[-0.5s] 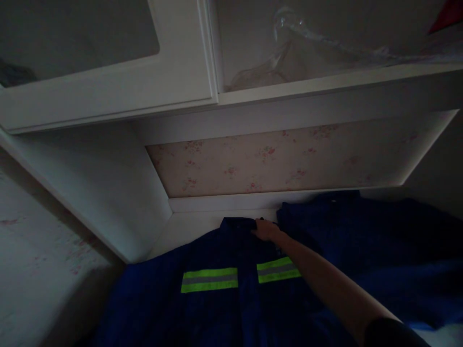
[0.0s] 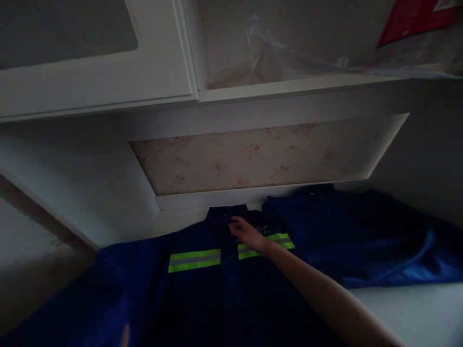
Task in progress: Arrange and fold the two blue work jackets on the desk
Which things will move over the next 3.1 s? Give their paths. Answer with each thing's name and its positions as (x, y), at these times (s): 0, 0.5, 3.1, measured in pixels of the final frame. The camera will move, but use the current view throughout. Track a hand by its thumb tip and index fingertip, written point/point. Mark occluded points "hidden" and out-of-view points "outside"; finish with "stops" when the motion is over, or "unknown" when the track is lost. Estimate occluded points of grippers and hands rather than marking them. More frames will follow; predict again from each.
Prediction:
blue work jacket with reflective stripes: (224, 289) (241, 292) (238, 306)
right hand: (232, 226)/(231, 218) (301, 293)/(275, 289) unknown

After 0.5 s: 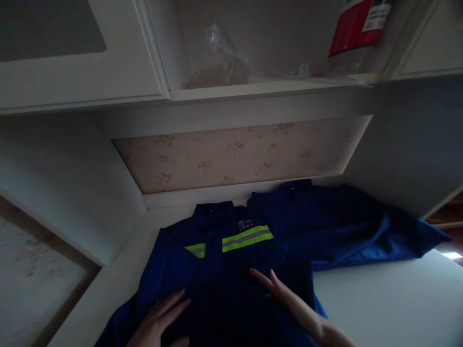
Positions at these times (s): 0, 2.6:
blue work jacket with reflective stripes: (221, 280) (220, 293)
left hand: (183, 318)/(188, 287) (145, 332)/(146, 314)

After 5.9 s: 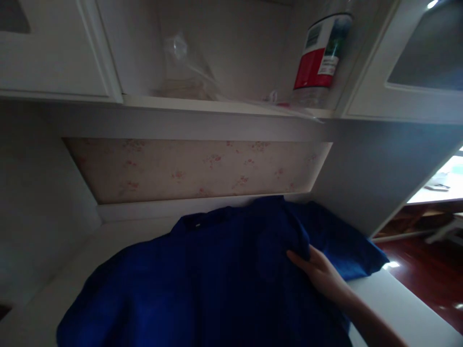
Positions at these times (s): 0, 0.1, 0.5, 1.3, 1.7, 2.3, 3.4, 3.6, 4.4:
blue work jacket with reflective stripes: (210, 284) (235, 265) (286, 248) stops
right hand: (289, 251)/(281, 244) (310, 228)/(305, 223) (322, 200)/(327, 193) (208, 311)/(203, 319) (207, 308)/(204, 315) stops

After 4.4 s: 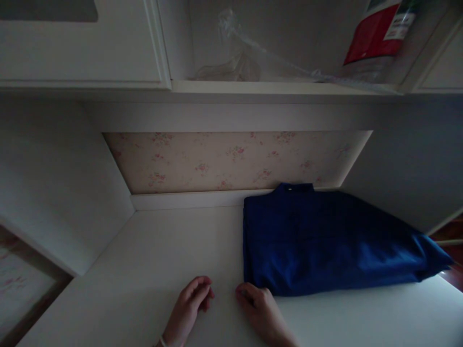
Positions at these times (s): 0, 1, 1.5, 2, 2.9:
blue work jacket with reflective stripes: (322, 243) (327, 243) (331, 244) (311, 281) (320, 301)
left hand: (209, 283)/(211, 284) (251, 246)/(242, 240) (256, 215)/(253, 214) (259, 334)/(248, 329) (247, 262)/(240, 251)

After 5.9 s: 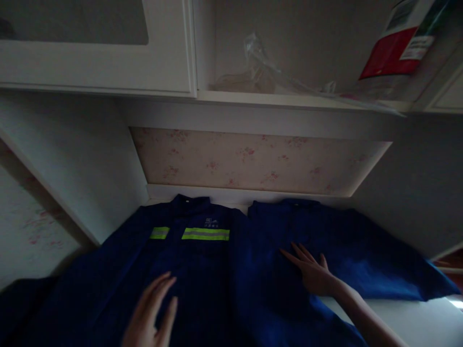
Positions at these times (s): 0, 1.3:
blue work jacket: (333, 249) (304, 294)
left hand: (164, 301)/(168, 277) (233, 278)/(233, 273)
right hand: (302, 274)/(282, 249) (347, 253)/(361, 252)

